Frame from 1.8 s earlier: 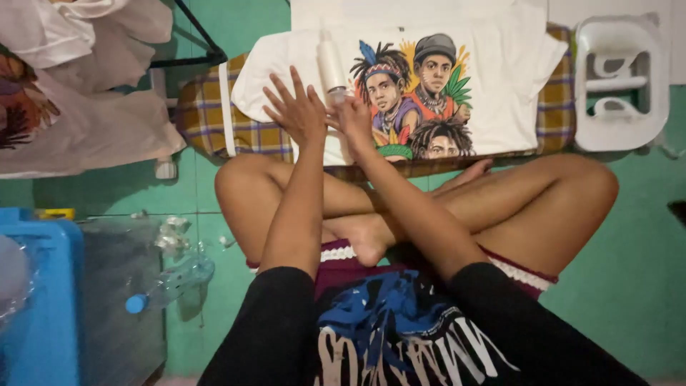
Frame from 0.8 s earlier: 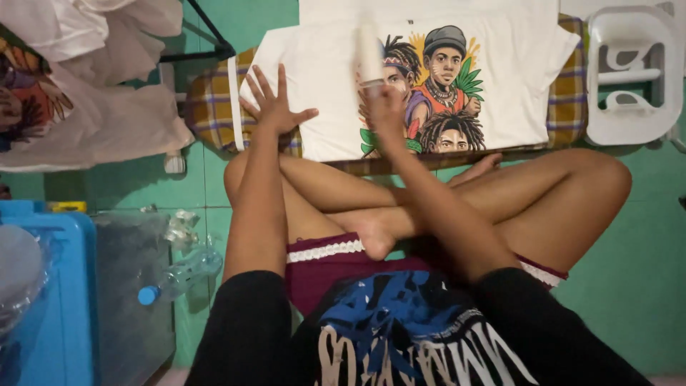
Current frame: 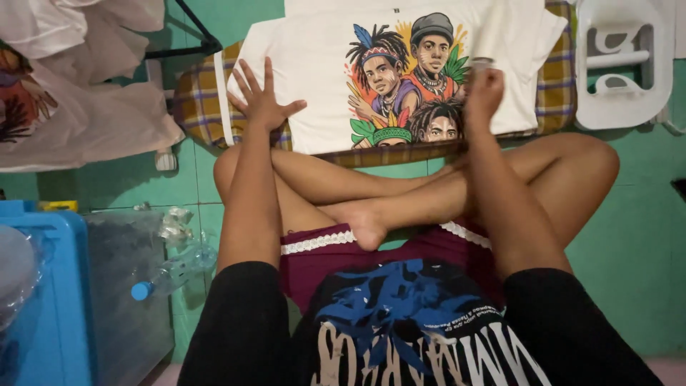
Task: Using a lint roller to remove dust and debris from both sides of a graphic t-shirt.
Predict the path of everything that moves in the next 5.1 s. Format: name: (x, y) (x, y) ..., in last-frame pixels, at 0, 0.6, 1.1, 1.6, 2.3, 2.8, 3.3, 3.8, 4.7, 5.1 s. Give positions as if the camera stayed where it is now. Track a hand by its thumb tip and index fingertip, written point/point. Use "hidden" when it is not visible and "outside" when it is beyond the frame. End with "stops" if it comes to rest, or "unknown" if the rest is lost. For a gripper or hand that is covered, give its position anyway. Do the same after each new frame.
white lint roller: (483, 41) (446, 45) (559, 28) (560, 27) (581, 32) outside (494, 18) (334, 98) (337, 118) (448, 105)
left hand: (309, 103)/(267, 58) (310, 120)/(267, 59) (310, 116)/(265, 56) (310, 112)/(263, 58) (309, 111)/(264, 55) (312, 115)/(265, 56) (308, 124)/(264, 60) stops
right hand: (482, 66)/(478, 73) (445, 67)/(443, 69) (544, 52)/(548, 53) (544, 40)/(553, 41) (559, 43)/(565, 41) outside (480, 31)/(474, 47) (326, 127)/(324, 125) (343, 142)/(335, 148) (448, 137)/(455, 133)

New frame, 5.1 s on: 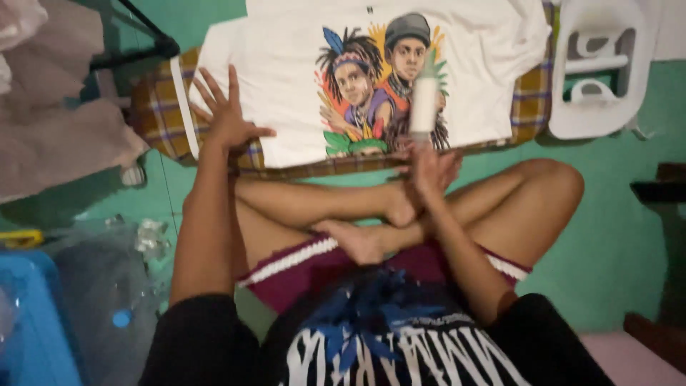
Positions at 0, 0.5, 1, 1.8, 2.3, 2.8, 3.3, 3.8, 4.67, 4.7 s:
white lint roller: (423, 109) (357, 102) (470, 104) (535, 106) (565, 162) outside outside (469, 71) (344, 39) (361, 40)
white Papuan graphic t-shirt: (379, 84) (379, 84) (379, 84) (382, 88) (383, 184) (395, 111) (387, 84) (378, 87) stops
left hand: (276, 136)/(230, 64) (315, 167)/(302, 148) (299, 168)/(294, 156) (251, 162)/(262, 157) (251, 238)/(251, 244) (240, 77)/(242, 84) (265, 40)/(259, 18) (300, 112)/(272, 75) (259, 79)/(244, 46) (259, 79)/(245, 46)
right hand: (421, 145)/(429, 137) (356, 140)/(356, 136) (463, 142)/(458, 137) (531, 148)/(539, 139) (562, 209)/(567, 200) (558, 56)/(567, 48) (510, 27)/(529, 16) (446, 101)/(451, 98) (340, 76)/(335, 80) (351, 76)/(349, 80)

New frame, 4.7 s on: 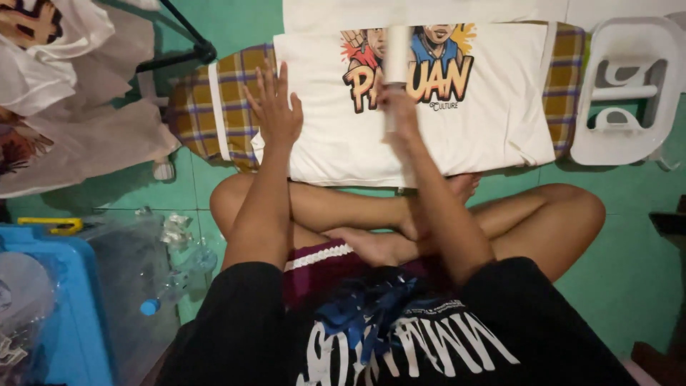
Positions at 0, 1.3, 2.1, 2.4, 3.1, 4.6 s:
white lint roller: (396, 61) (458, 62) (356, 43) (437, 33) (379, 98) (585, 85)
left hand: (293, 93)/(283, 61) (295, 94)/(284, 60) (320, 80)/(317, 44) (330, 80)/(315, 44) (311, 106)/(307, 77) (316, 128)/(299, 99)
right hand: (383, 94)/(380, 98) (451, 95)/(442, 104) (356, 76)/(347, 82) (419, 74)/(415, 61) (377, 133)/(371, 135) (579, 125)/(582, 123)

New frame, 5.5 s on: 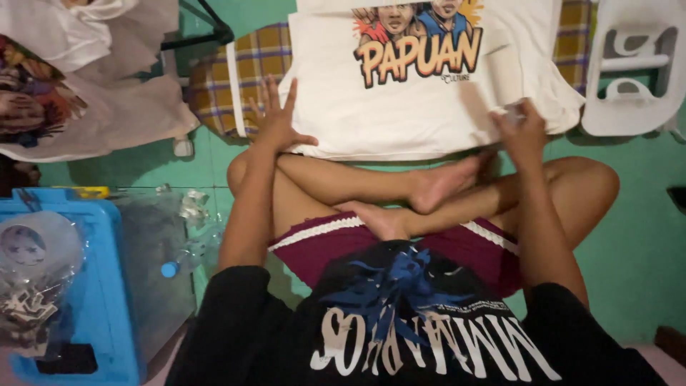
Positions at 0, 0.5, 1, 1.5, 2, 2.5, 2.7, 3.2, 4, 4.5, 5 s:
white lint roller: (504, 81) (355, 126) (340, 27) (321, 72) (329, 41) (327, 122) (334, 115) (425, 84) (368, 123) (361, 114) (499, 101)
left hand: (320, 145)/(293, 80) (316, 151)/(271, 90) (317, 140)/(271, 91) (318, 141)/(271, 91) (316, 140)/(271, 90) (319, 139)/(270, 88) (315, 131)/(268, 88) (311, 123)/(268, 86) (367, 102)/(363, 87) (339, 93)/(345, 76) (342, 103)/(332, 83)
right hand: (490, 113)/(507, 114) (380, 122)/(377, 117) (377, 39)/(372, 35) (359, 70)/(357, 71) (364, 59)/(362, 52) (364, 131)/(360, 123) (353, 153)/(354, 148) (428, 139)/(428, 137) (367, 154)/(371, 151) (350, 142)/(350, 144) (479, 127)/(474, 125)

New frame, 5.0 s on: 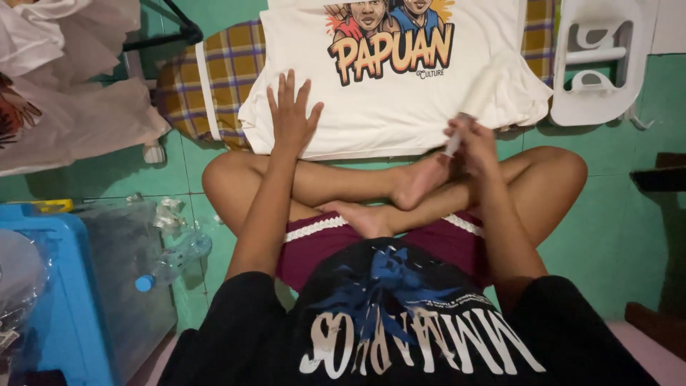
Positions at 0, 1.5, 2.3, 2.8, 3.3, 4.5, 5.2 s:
white lint roller: (474, 96) (443, 47) (474, 35) outside outside (381, 39) (425, 58)
left hand: (321, 102)/(309, 82) (293, 81)/(290, 58) (294, 82)/(291, 58) (377, 35)/outside (383, 45)/(368, 4) (321, 86)/(301, 58) (317, 84)/(297, 57)
right hand: (456, 123)/(452, 121) (425, 86)/(424, 76) (455, 69)/(450, 62) (417, 21)/(413, 6) (487, 11)/(478, 1) (375, 71)/(371, 65) (425, 91)/(434, 81)

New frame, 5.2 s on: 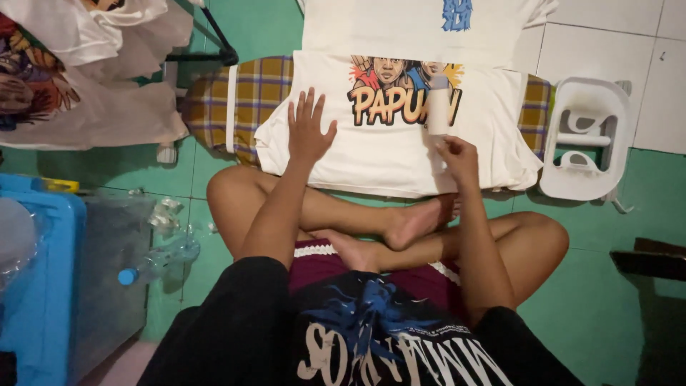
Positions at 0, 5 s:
white lint roller: (437, 116) (435, 135)
right hand: (433, 145)/(442, 138) (485, 135)/(486, 135)

